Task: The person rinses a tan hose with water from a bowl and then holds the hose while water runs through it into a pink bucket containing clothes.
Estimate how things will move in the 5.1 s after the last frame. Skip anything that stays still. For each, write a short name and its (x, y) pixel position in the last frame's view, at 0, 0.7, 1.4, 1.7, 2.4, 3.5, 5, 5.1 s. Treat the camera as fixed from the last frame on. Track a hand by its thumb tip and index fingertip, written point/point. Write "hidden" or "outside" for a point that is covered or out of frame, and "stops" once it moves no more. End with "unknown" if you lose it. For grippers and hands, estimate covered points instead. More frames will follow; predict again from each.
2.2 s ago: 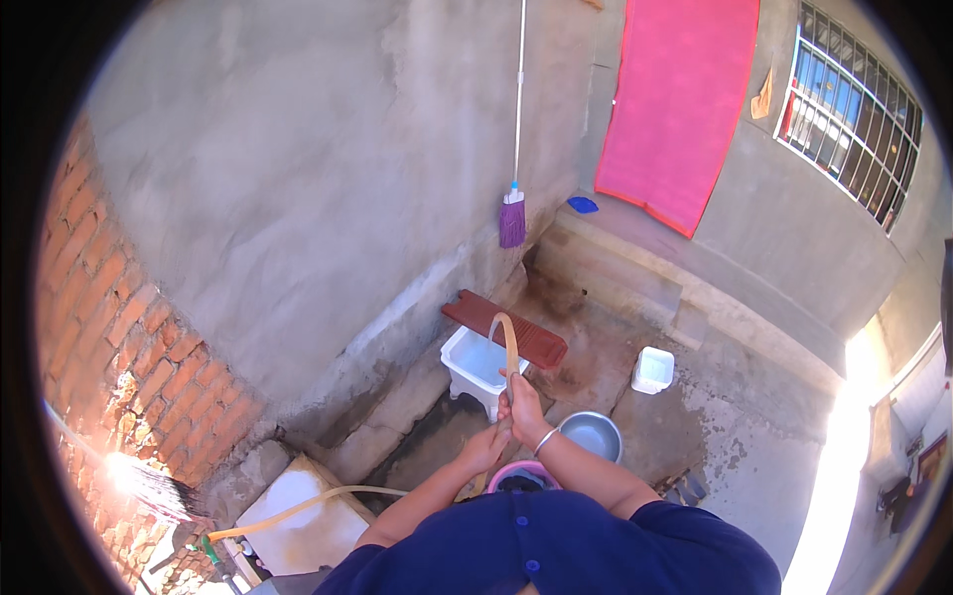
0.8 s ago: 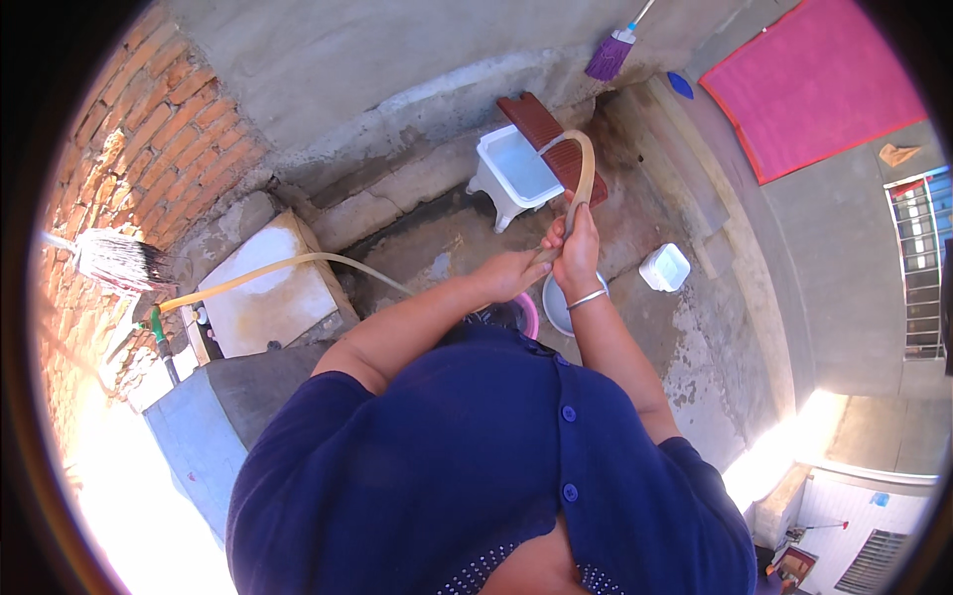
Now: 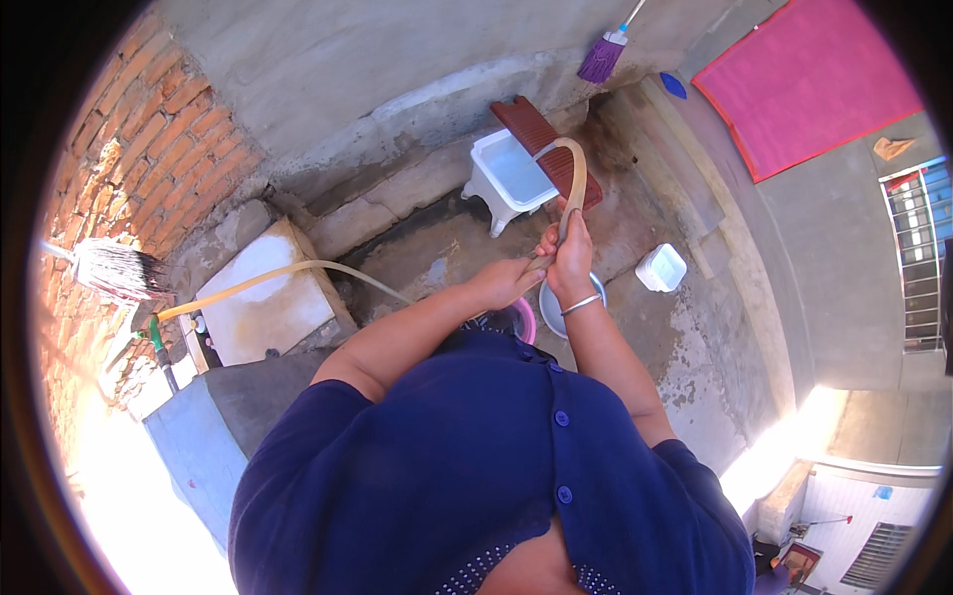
tan rubber hose: (377, 284) (375, 282) (378, 279) (394, 286) (394, 275) (452, 280) (607, 294) (610, 290)
left hand: (540, 274)/(533, 267) (539, 270)/(535, 263) (550, 278)/(540, 277) (564, 294)/(549, 296) (515, 295)/(504, 276) (556, 292)/(547, 277) (701, 303)/(685, 301) (701, 301)/(685, 299)

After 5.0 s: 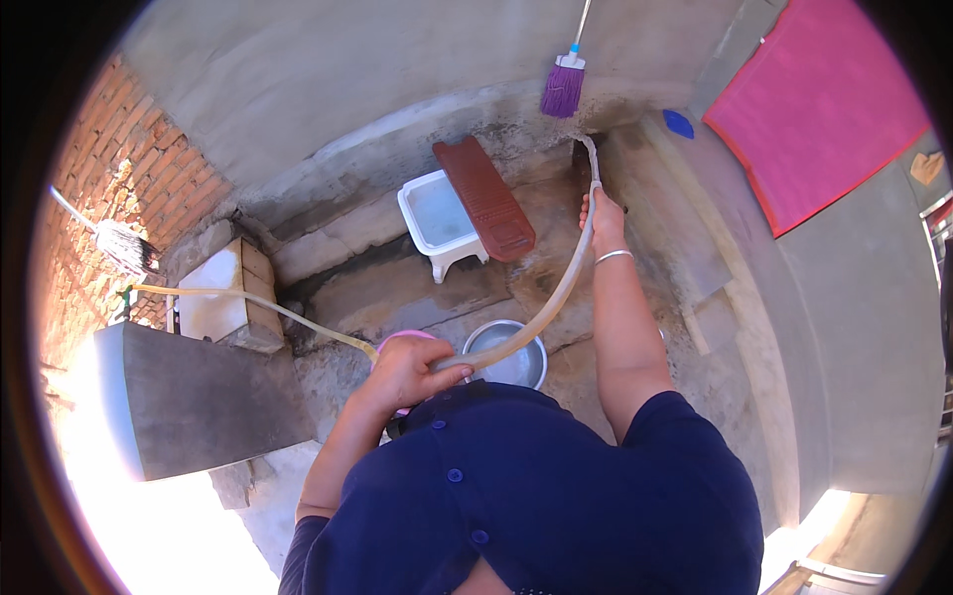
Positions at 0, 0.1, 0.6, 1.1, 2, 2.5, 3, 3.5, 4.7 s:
tan rubber hose: (337, 336) (342, 333) (341, 351) stops
left hand: (466, 374)/(445, 368) (468, 373)/(449, 365) (469, 373)/(451, 367) (474, 375)/(457, 367) (475, 378)/(458, 370) (474, 380)/(457, 373) (482, 382)/(465, 376) (488, 384)/(468, 378) (474, 381)/(459, 371)
right hand: (597, 185)/(584, 198) (599, 187)/(588, 198) (594, 199)/(584, 211) (595, 211)/(586, 224) (598, 205)/(588, 218) (592, 213)/(584, 227) (599, 209)/(594, 222) (605, 222)/(604, 232) (602, 213)/(592, 217)

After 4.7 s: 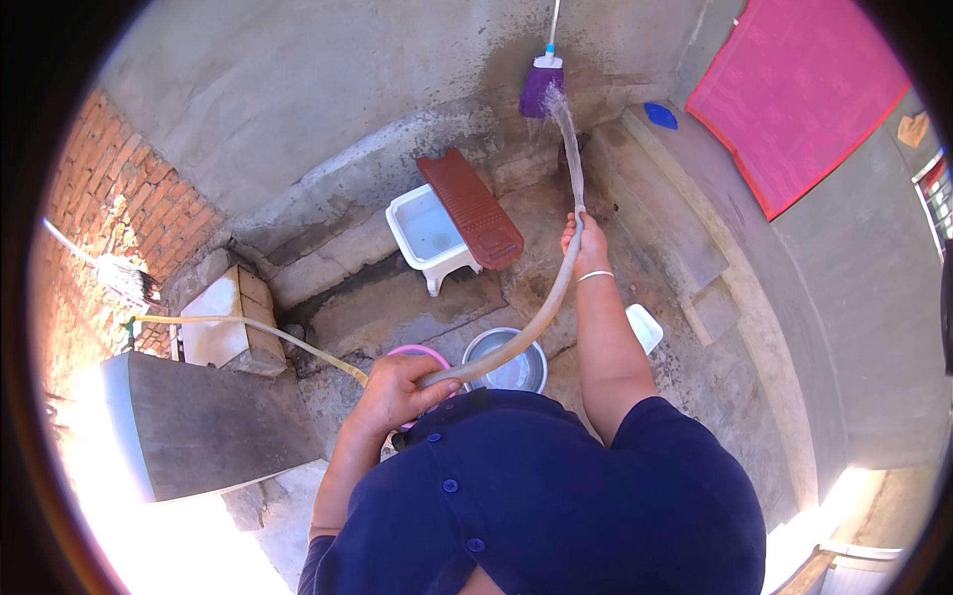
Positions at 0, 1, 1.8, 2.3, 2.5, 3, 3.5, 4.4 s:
left hand: (454, 387)/(440, 378) (456, 387)/(442, 378) (459, 390)/(444, 382) (457, 392)/(444, 382) (457, 391)/(443, 382) (459, 386)/(445, 380) (479, 380)/(465, 375) (458, 384)/(444, 377)
right hand: (582, 211)/(571, 216) (575, 210)/(564, 217) (581, 206)/(569, 214) (577, 204)/(564, 212) (571, 217)/(560, 225) (585, 221)/(573, 227) (614, 266)/(604, 270) (586, 204)/(573, 211)

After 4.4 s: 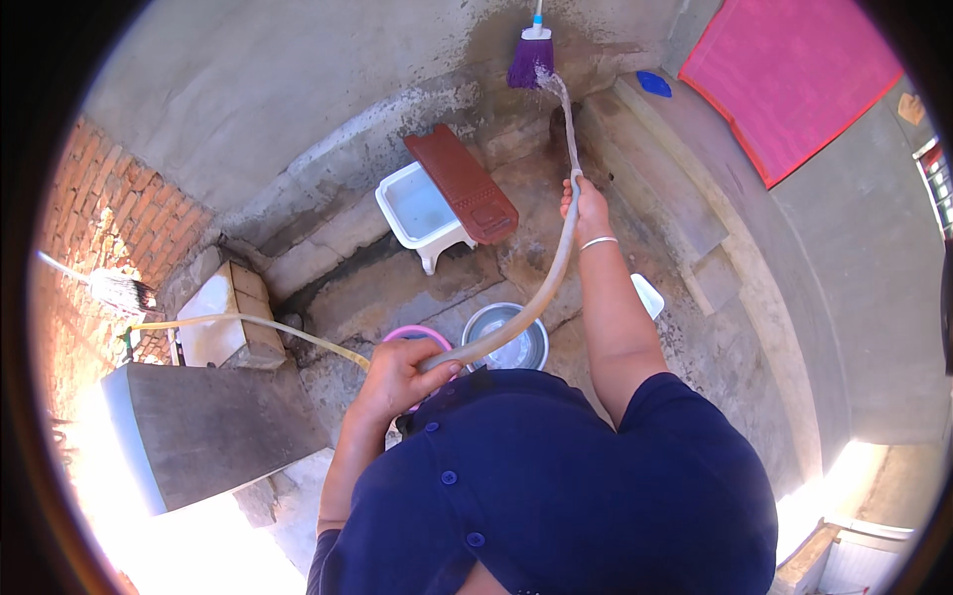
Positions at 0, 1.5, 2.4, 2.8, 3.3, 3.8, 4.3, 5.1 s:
tan rubber hose: (337, 350) (336, 361) (308, 326) (336, 343) (321, 330) (331, 335) stops
left hand: (455, 369)/(441, 362) (331, 310)/(330, 315) (243, 319)/(249, 307) (209, 296)/(216, 284) (165, 275)/(168, 269) (121, 334)/(123, 335) (126, 339)/(128, 340) (134, 339)/(133, 340)
right hand: (580, 174)/(567, 182) (357, 267)/(346, 269) (293, 258)/(292, 255) (272, 252)/(273, 248) (269, 242)/(272, 238) (273, 245)/(274, 243) (262, 249)/(263, 246) (259, 242)/(258, 240)

